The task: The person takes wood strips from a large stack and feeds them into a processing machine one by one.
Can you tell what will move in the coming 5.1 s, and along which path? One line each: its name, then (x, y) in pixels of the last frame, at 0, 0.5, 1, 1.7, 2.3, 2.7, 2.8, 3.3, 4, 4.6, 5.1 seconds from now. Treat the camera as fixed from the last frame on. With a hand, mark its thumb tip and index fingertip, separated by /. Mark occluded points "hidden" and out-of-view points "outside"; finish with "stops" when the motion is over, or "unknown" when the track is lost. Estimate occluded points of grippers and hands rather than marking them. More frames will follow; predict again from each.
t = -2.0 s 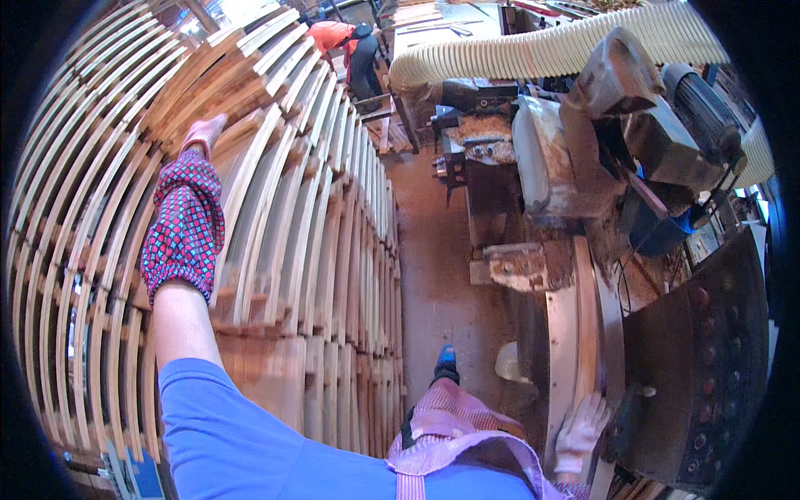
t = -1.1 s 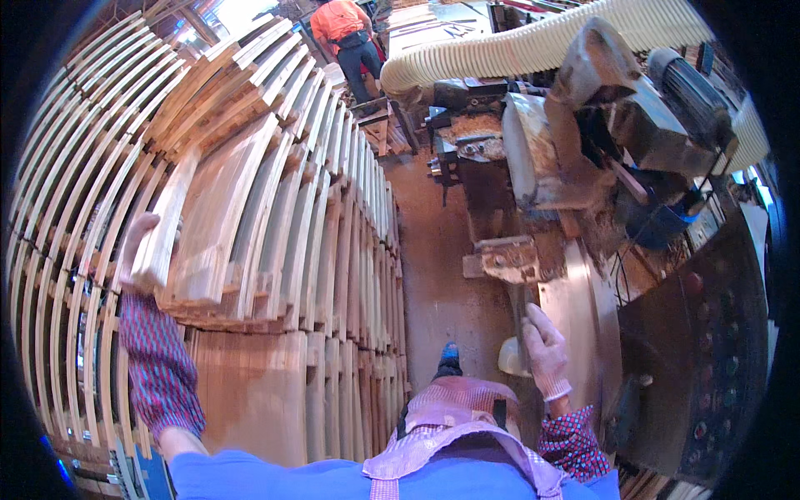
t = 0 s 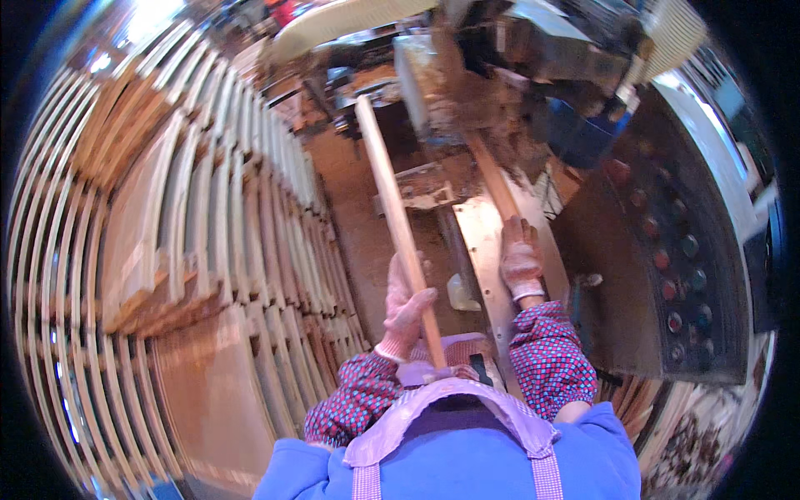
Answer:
wood strip: (494, 181) (471, 159) hidden hidden hidden hidden hidden hidden hidden hidden hidden
wood strip: (398, 225) (498, 270) (487, 177) (479, 150) hidden hidden hidden hidden hidden hidden hidden
wood strip: hidden (158, 208) (151, 179) (444, 268) (487, 167) (459, 165) (459, 165) hidden hidden hidden hidden
wood strip: hidden (150, 208) (143, 180) (410, 257) (397, 252) (423, 227) (478, 260) (491, 186) (469, 147) hidden hidden
wood strip: hidden hidden hidden hidden hidden (144, 222) (144, 222) (153, 190) (456, 251) (494, 176) (475, 148)
wood strip: hidden hidden hidden hidden hidden (136, 224) (136, 224) (144, 191) (393, 243) (391, 228) (513, 263)
left hand: (434, 292)/(409, 250) (317, 220)/(289, 183) (147, 223)/(141, 213) (389, 253)/(425, 253) (405, 261)/(417, 258) (386, 249)/(381, 230) (327, 213)/(313, 212) (150, 235)/(135, 222) (400, 265)/(416, 264) (419, 257)/(422, 259) (201, 195)/(177, 175)
right hand: (508, 242)/(508, 221) (511, 367)/(530, 341) (504, 223)/(504, 206) (475, 367)/(488, 323) (501, 212)/(503, 193) (463, 346)/(474, 306) (502, 363)/(516, 331) (509, 245)/(513, 224) (474, 366)/(494, 331) (499, 228)/(503, 205) (522, 369)/(534, 345)

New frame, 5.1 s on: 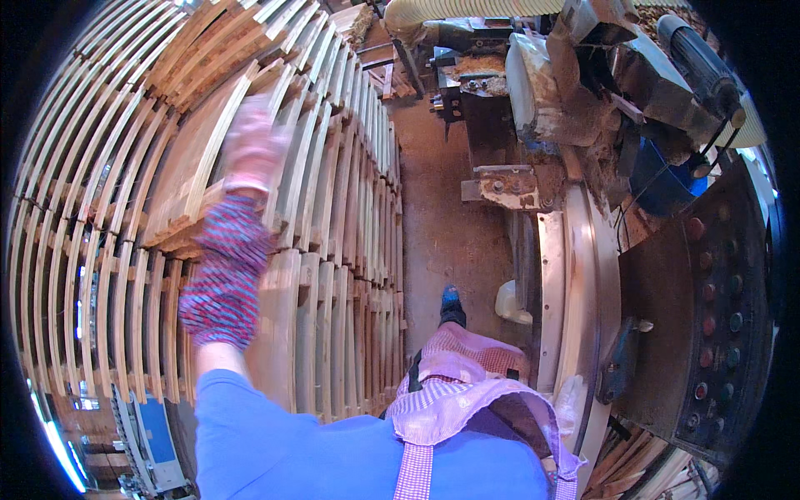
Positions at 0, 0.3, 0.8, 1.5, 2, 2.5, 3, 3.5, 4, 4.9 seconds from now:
wood strip: (579, 287) (581, 223) (591, 197) hidden hidden hidden hidden hidden hidden hidden
wood strip: (219, 137) (230, 113) (430, 169) (588, 203) (569, 175) hidden hidden hidden hidden hidden
wood strip: (210, 136) (223, 112) (417, 169) (494, 220) (551, 272) (576, 310) (576, 185) (583, 174) hidden hidden
wood strip: hidden hidden (212, 141) (212, 141) (212, 141) (222, 126) (173, 125) (507, 250) (585, 215) hidden
wood strip: hidden hidden hidden hidden (199, 148) (216, 123) (168, 121) (497, 253) (496, 226) (584, 227)
left hand: (293, 131)/(272, 105) (213, 171)/(202, 156) (417, 203)/(432, 204) (485, 259)/(497, 267) (430, 222)/(405, 172) (200, 182)/(191, 161) (196, 167)/(190, 136) (503, 291)/(499, 282) (494, 272)/(494, 266) (201, 184)/(188, 161)
right hand: (552, 393)/(571, 373) (578, 298)/(585, 276) (452, 311)/(483, 252) (580, 265)/(594, 249) (540, 379)/(567, 356) (566, 390)/(585, 370) (574, 230)/(585, 213) (494, 375)/(530, 338) (583, 288)/(594, 271) (567, 329)/(585, 310)

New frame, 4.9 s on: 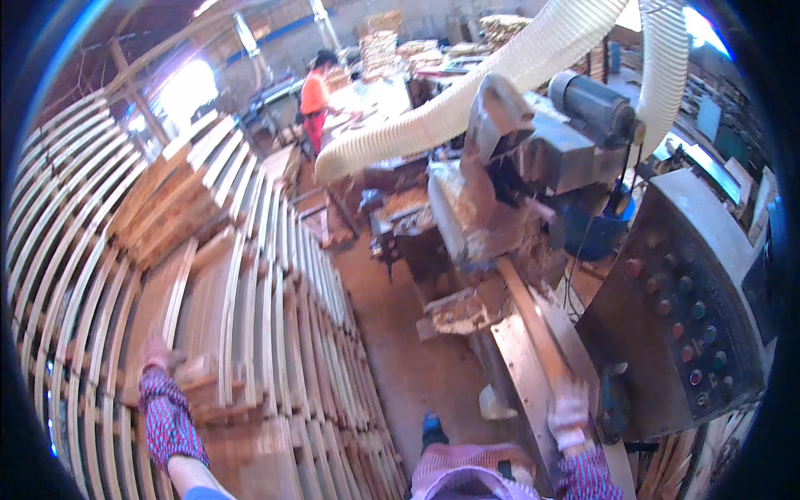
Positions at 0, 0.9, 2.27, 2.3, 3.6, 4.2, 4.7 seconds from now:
wood strip: (531, 319) (514, 269) hidden hidden hidden hidden hidden
wood strip: (179, 294) (530, 378) hidden hidden hidden hidden hidden
wood strip: (170, 294) (447, 362) (530, 312) (528, 306) hidden hidden hidden
wood strip: hidden (165, 329) (172, 295) (172, 295) (531, 321) (492, 299) hidden
wood strip: hidden (153, 327) (164, 293) (164, 293) (448, 372) (513, 374) (510, 299)
wood strip: hidden hidden hidden hidden (165, 325) (165, 325) (165, 304)
wood strip: hidden hidden hidden hidden hidden (159, 332) (158, 302)
left hand: (174, 353)/(157, 327) (465, 395)/(466, 392) (163, 351)/(150, 329) (160, 353)/(149, 332) (452, 402)/(459, 402) (393, 393)/(365, 356) (153, 360)/(142, 342)
right hand: (551, 405)/(560, 383) (530, 478)/(551, 448) (553, 378)/(562, 357) (552, 367)/(560, 347) (550, 387)/(555, 366) (531, 465)/(548, 436) (545, 347)/(536, 326)

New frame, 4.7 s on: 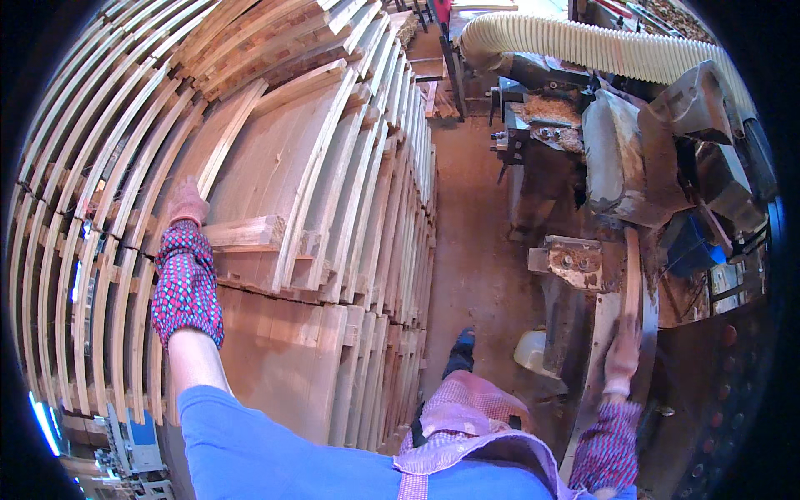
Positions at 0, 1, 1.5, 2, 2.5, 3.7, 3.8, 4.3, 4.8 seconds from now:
wood strip: (232, 137) (608, 384) (647, 295) hidden hidden hidden hidden hidden hidden
wood strip: (224, 135) (586, 343) (552, 289) (618, 377) (636, 271) hidden hidden hidden hidden
wood strip: hidden (218, 178) (218, 178) (218, 178) (221, 149) (645, 327) (648, 305) (651, 313) hidden
wood strip: hidden hidden hidden (204, 185) (213, 146) (550, 315) (547, 307) (601, 358) (638, 295)
wood strip: hidden hidden hidden hidden hidden hidden hidden (174, 221) (194, 179)
left hand: (200, 203)/(192, 181) (564, 367)/(560, 355) (542, 349)/(541, 329) (324, 212)/(284, 169) (194, 209)/(186, 193) (545, 362)/(544, 350) (540, 356)/(541, 346) (488, 323)/(468, 271) (232, 226)/(232, 231)
right hand: (622, 341)/(627, 316) (564, 462)/(588, 447) (609, 331)/(618, 310) (574, 456)/(601, 445) (631, 319)/(642, 302) (610, 390)/(623, 375) (620, 352)/(631, 335) (559, 446)/(590, 423) (622, 358)/(638, 340)

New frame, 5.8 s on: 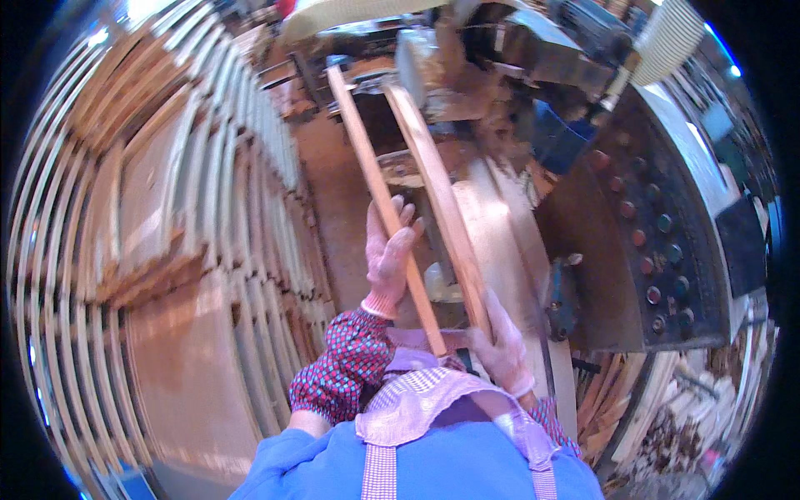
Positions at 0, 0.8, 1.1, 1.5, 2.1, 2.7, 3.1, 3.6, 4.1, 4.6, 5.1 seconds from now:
wood strip: (440, 206) (470, 163) (470, 163) hidden hidden hidden hidden hidden hidden hidden hidden
wood strip: (384, 206) (379, 196) (490, 256) (484, 177) (466, 142) hidden hidden hidden hidden hidden hidden
wood strip: (115, 206) (115, 206) (115, 206) (118, 175) (227, 204) (491, 227) (480, 178) hidden hidden hidden hidden
wood strip: hidden (110, 189) (110, 189) (111, 174) (206, 208) (393, 211) (365, 188) (499, 251) (485, 180) (444, 148) hidden
wood strip: hidden hidden hidden hidden hidden hidden hidden (111, 191) (111, 202) (284, 159) (480, 216)
wood strip: hidden hidden hidden hidden hidden hidden hidden hidden (104, 195) (259, 172) (366, 215)
left hand: (406, 233)/(385, 199) (421, 252)/(393, 223) (178, 173)/(149, 147) (117, 230)/(105, 222) (234, 240)/(248, 229) (411, 259)/(404, 251) (407, 247)/(402, 238) (141, 199)/(112, 193) (113, 227)/(105, 236) (335, 246)/(341, 229) (409, 267)/(401, 252)
right hand: (471, 337)/(488, 297) (428, 310)/(428, 267) (503, 350)/(514, 324) (503, 232)/(503, 212) (371, 274)/(363, 234) (500, 323)/(515, 303) (458, 254)/(470, 223) (506, 343)/(521, 320) (497, 221)/(507, 201) (355, 292)/(359, 236) (440, 287)/(434, 259)

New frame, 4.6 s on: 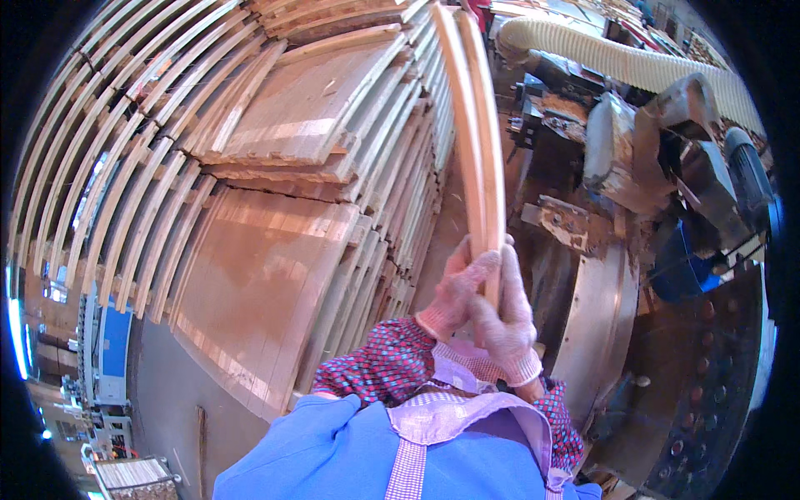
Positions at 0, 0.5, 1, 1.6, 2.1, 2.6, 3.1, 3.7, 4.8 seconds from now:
wood strip: (490, 150) (602, 290) hidden hidden hidden hidden hidden hidden hidden
wood strip: (469, 150) (524, 237) (467, 157) (562, 210) (598, 329) (621, 250) (600, 202) hidden hidden
wood strip: (246, 96) (246, 96) (246, 96) (246, 96) (246, 96) (259, 77) (274, 84) (586, 311) hidden
wood strip: hidden hidden hidden hidden (250, 84) (249, 76) (257, 77) (540, 262) (596, 312)
left hand: (490, 251)/(500, 238) (530, 301)/(528, 284) (517, 250)/(500, 229) (565, 308)/(545, 259) (413, 298)/(402, 258) (246, 120)/(225, 115) (262, 99)/(278, 113) (528, 298)/(527, 294) (286, 99)/(270, 75)
right hand: (484, 300)/(512, 253) (532, 329)/(543, 303) (450, 248)/(448, 217) (452, 300)/(456, 264) (560, 407)/(580, 393) (610, 294)/(621, 281) (508, 234)/(512, 216) (525, 415)/(555, 398) (565, 394)/(586, 385)

